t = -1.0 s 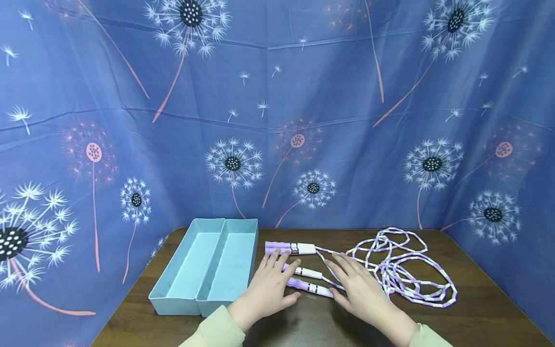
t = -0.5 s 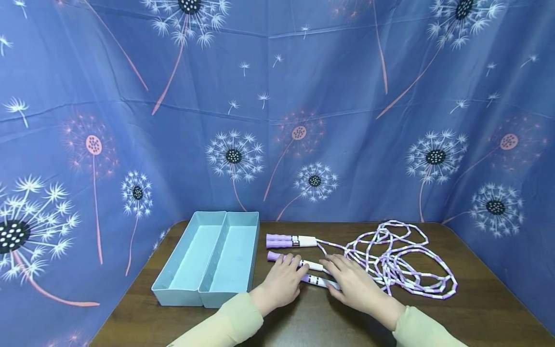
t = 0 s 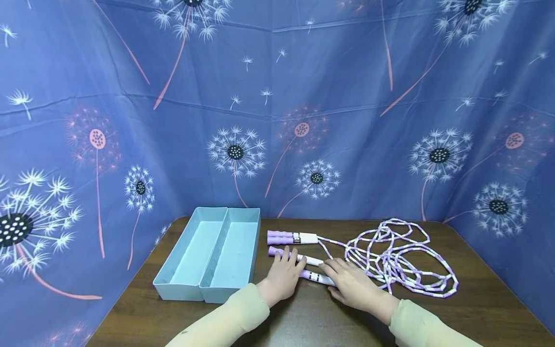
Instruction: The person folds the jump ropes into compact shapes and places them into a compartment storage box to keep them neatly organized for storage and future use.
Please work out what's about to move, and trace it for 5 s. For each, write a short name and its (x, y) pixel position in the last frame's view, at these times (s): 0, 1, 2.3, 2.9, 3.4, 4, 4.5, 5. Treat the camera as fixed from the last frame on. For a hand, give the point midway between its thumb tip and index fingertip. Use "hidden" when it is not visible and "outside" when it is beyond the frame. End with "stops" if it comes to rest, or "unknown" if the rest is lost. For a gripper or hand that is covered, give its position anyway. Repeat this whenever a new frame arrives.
purple and white beaded jump rope: (319, 272) (319, 276) (331, 276) (335, 274) (332, 274) (331, 261) (323, 241) (306, 228)
left hand: (305, 271) (308, 274) (315, 267) (326, 268) (324, 268) (311, 251) (301, 232) (283, 221)
right hand: (330, 280) (332, 280) (344, 278) (346, 276) (343, 277) (352, 268) (350, 274) (359, 265)

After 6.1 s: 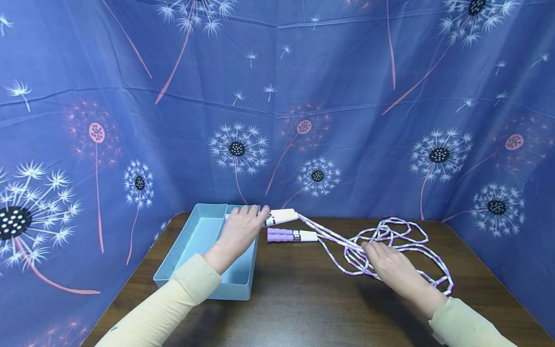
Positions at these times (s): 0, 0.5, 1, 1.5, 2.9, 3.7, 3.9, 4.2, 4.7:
purple and white beaded jump rope: (286, 216) (283, 216) (292, 218) (309, 228) (317, 239) (320, 259) stops
left hand: (265, 214) (263, 213) (270, 217) (292, 230) (313, 250) (325, 265) (321, 269) (321, 271) (313, 271)
right hand: (375, 252) (380, 251) (363, 250) (346, 244) (325, 250) (325, 250) (324, 250) (324, 253) (325, 257)

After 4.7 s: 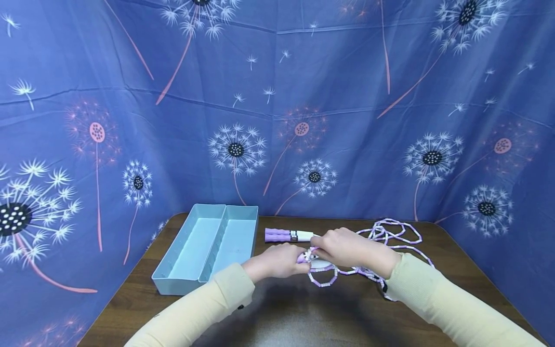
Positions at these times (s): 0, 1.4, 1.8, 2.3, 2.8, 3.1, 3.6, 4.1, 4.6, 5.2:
purple and white beaded jump rope: (317, 261) (314, 260) (315, 264) (320, 268) (323, 278) (316, 261) (303, 222) (294, 212) (288, 209) (287, 217)
left hand: (311, 269) (296, 245) (299, 245) (307, 251) (311, 258) (306, 250) (293, 228) (281, 221) (278, 216) (273, 215)
right hand: (323, 256) (345, 254) (344, 247) (338, 243) (334, 241) (336, 238) (332, 247) (331, 256) (332, 265) (330, 265)

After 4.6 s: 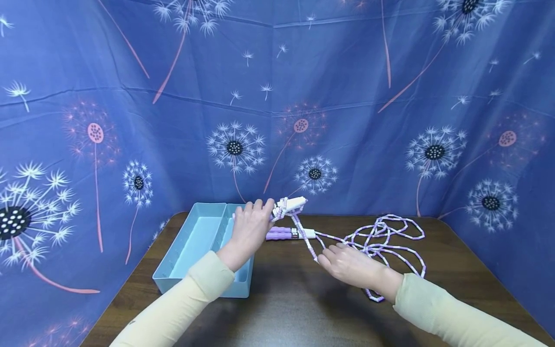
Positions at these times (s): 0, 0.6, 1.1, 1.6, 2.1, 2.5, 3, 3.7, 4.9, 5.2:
purple and white beaded jump rope: (287, 207) (286, 215) (300, 234) (316, 257) (327, 275) (331, 278) (335, 282) (333, 278) (302, 214) (298, 210)
left hand: (277, 215) (272, 214) (284, 229) (299, 247) (313, 262) (319, 259) (322, 261) (317, 258) (290, 220) (286, 215)
right hand: (331, 264) (329, 264) (331, 244) (338, 224) (342, 222) (346, 222) (346, 227) (344, 234) (328, 249) (328, 259)

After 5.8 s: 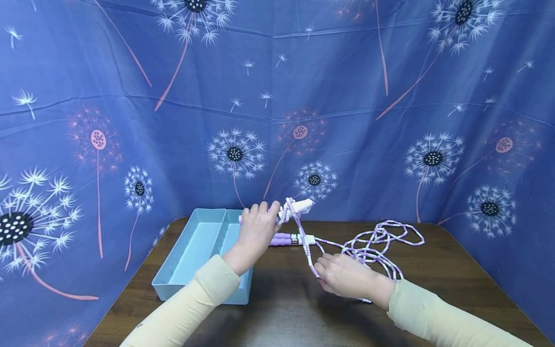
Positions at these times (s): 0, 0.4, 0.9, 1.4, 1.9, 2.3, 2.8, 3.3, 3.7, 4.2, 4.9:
purple and white beaded jump rope: (292, 209) (286, 210) (286, 214) (287, 219) (295, 232) (306, 246) (317, 259) (329, 276) (337, 283) (338, 274) (325, 250)
left hand: (283, 216) (277, 217) (278, 220) (277, 224) (281, 230) (293, 243) (302, 252) (315, 262) (324, 268) (324, 256) (313, 248)
right hand: (327, 280) (326, 283) (320, 287) (326, 272) (332, 254) (331, 238) (330, 224) (338, 219) (338, 222) (342, 227) (337, 243)

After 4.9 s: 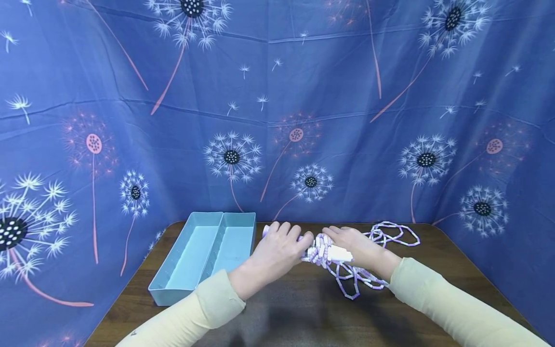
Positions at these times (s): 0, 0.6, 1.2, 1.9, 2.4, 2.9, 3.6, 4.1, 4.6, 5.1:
purple and white beaded jump rope: (323, 252) (305, 231) (297, 220) (289, 210) (284, 206) (281, 209) (282, 216) (290, 229) (306, 242) (322, 260)
left hand: (311, 249) (296, 230) (288, 224) (281, 217) (277, 213) (273, 214) (274, 220) (280, 227) (292, 238) (308, 252)
right hand: (334, 244) (326, 256) (326, 263) (335, 275) (335, 268) (333, 270) (329, 256) (339, 246) (336, 236) (336, 225)

